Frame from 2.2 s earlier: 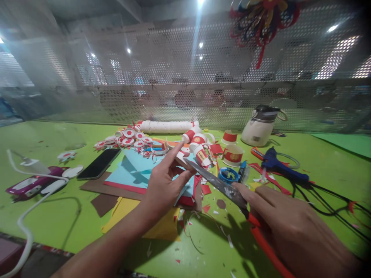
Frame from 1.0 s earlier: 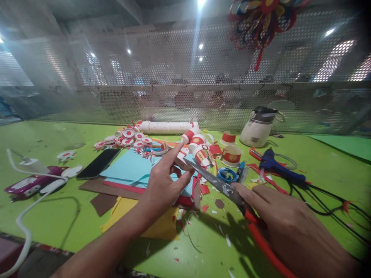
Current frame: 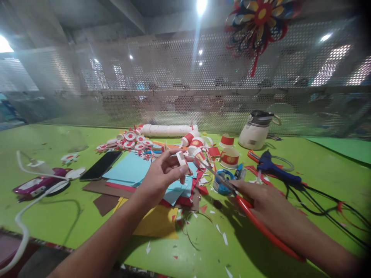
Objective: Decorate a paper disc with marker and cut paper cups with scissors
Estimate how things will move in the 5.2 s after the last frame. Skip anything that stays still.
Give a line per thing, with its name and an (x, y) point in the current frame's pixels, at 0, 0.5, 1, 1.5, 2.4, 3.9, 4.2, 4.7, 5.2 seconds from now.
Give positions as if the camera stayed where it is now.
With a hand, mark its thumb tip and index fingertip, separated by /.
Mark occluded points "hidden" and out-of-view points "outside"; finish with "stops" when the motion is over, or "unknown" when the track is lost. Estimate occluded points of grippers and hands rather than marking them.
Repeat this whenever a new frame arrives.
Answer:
scissors with red and yellow handles: (237, 195) (233, 199) (244, 195) (230, 198) (228, 221) (229, 256) stops
white and red paper cup-bottom disc: (180, 161) (184, 163) (183, 165) (176, 168) (177, 160) (187, 170) (188, 170) (190, 173) (189, 174)
left hand: (190, 166)/(184, 154) (187, 171)/(189, 148) (187, 170)/(193, 151) (170, 154)/(189, 161) (172, 150)/(180, 154) (195, 175)/(190, 154) (196, 176)/(193, 156) (198, 178)/(193, 161) (202, 176)/(193, 172)
right hand: (235, 195)/(226, 192) (231, 199)/(222, 198) (234, 197)/(226, 178) (227, 200)/(221, 188) (229, 212)/(223, 195) (199, 179)/(199, 180) (196, 181)/(194, 177) (197, 184)/(194, 178) (196, 189)/(195, 181)

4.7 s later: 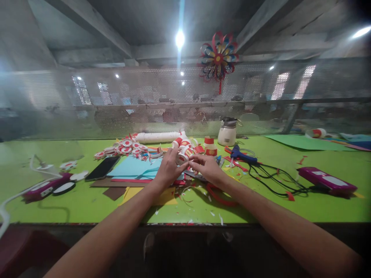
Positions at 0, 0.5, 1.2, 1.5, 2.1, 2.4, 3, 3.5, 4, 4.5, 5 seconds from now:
left hand: (188, 162)/(184, 151) (191, 159)/(184, 159) (180, 147)/(186, 154) (181, 148)/(186, 155) (185, 152)/(185, 157) (185, 153)/(186, 159) (184, 157)/(183, 160) stops
right hand: (188, 163)/(186, 162) (187, 169)/(186, 163) (186, 162)/(190, 166) (186, 161)/(191, 165) (190, 158)/(188, 162) (190, 159)/(187, 161) (190, 159)/(188, 165) (193, 155)/(193, 166) (191, 158)/(189, 162) stops

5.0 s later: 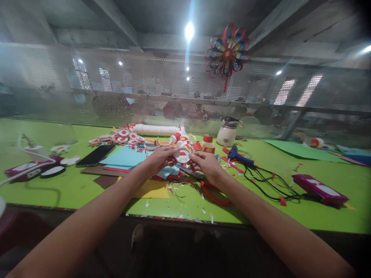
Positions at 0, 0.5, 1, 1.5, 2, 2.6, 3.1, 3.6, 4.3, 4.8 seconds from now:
left hand: (182, 150)/(180, 154) (176, 144)/(178, 153) (181, 151)/(184, 148) (181, 168)/(190, 154) (183, 172)/(189, 156) (187, 168)/(183, 154) (187, 160)/(186, 147) (186, 162)/(181, 153) (188, 159)/(179, 156) (189, 158)/(186, 152)

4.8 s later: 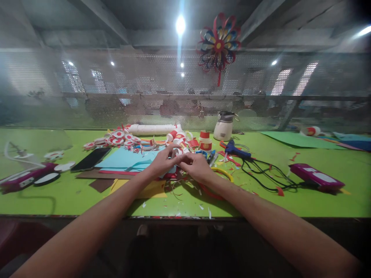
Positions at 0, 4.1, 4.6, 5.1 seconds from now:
left hand: (185, 156)/(181, 149) (181, 163)/(182, 150) stops
right hand: (179, 162)/(179, 165) (181, 158)/(179, 158) (182, 157)/(181, 157) unknown

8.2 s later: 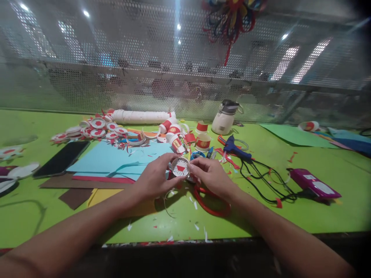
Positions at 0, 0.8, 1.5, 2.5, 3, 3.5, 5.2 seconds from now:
white and red paper cup-bottom disc: (180, 168) (181, 167) (183, 170) (106, 131) hidden hidden (81, 159)
left hand: (183, 176)/(180, 159) (180, 176)/(185, 158) (184, 184)/(187, 156) (111, 134)/(107, 126) (94, 148)/(89, 143) (79, 149)/(73, 143) (169, 166)/(167, 168)
right hand: (188, 166)/(188, 172) (184, 172)/(189, 178) (185, 184)/(184, 187) (194, 165)/(192, 170) (191, 165)/(191, 172) (191, 166)/(191, 173) (161, 116)/(162, 114)

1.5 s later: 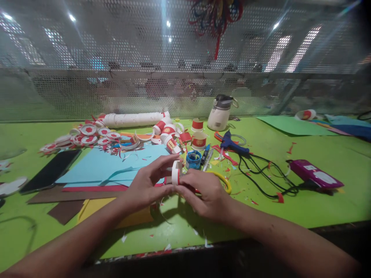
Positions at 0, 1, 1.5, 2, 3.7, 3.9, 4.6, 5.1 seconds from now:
white and red paper cup-bottom disc: (176, 173) (94, 138) hidden hidden (70, 169) stops
red and white paper cup: hidden hidden hidden hidden (160, 118) (161, 121) (161, 146) (138, 137)
left hand: (178, 188)/(179, 158) (99, 140)/(95, 133) (85, 157)/(80, 152) (67, 159)/(61, 153) (164, 169)/(163, 171) (164, 169)/(162, 172) (158, 151)/(159, 139) (131, 134)/(141, 131)
right hand: (178, 188)/(178, 192) (188, 166)/(187, 172) (185, 167)/(186, 174) (185, 168)/(186, 175) (152, 118)/(154, 115) (158, 118)/(160, 116) (172, 150)/(174, 156) (210, 195)/(202, 192)

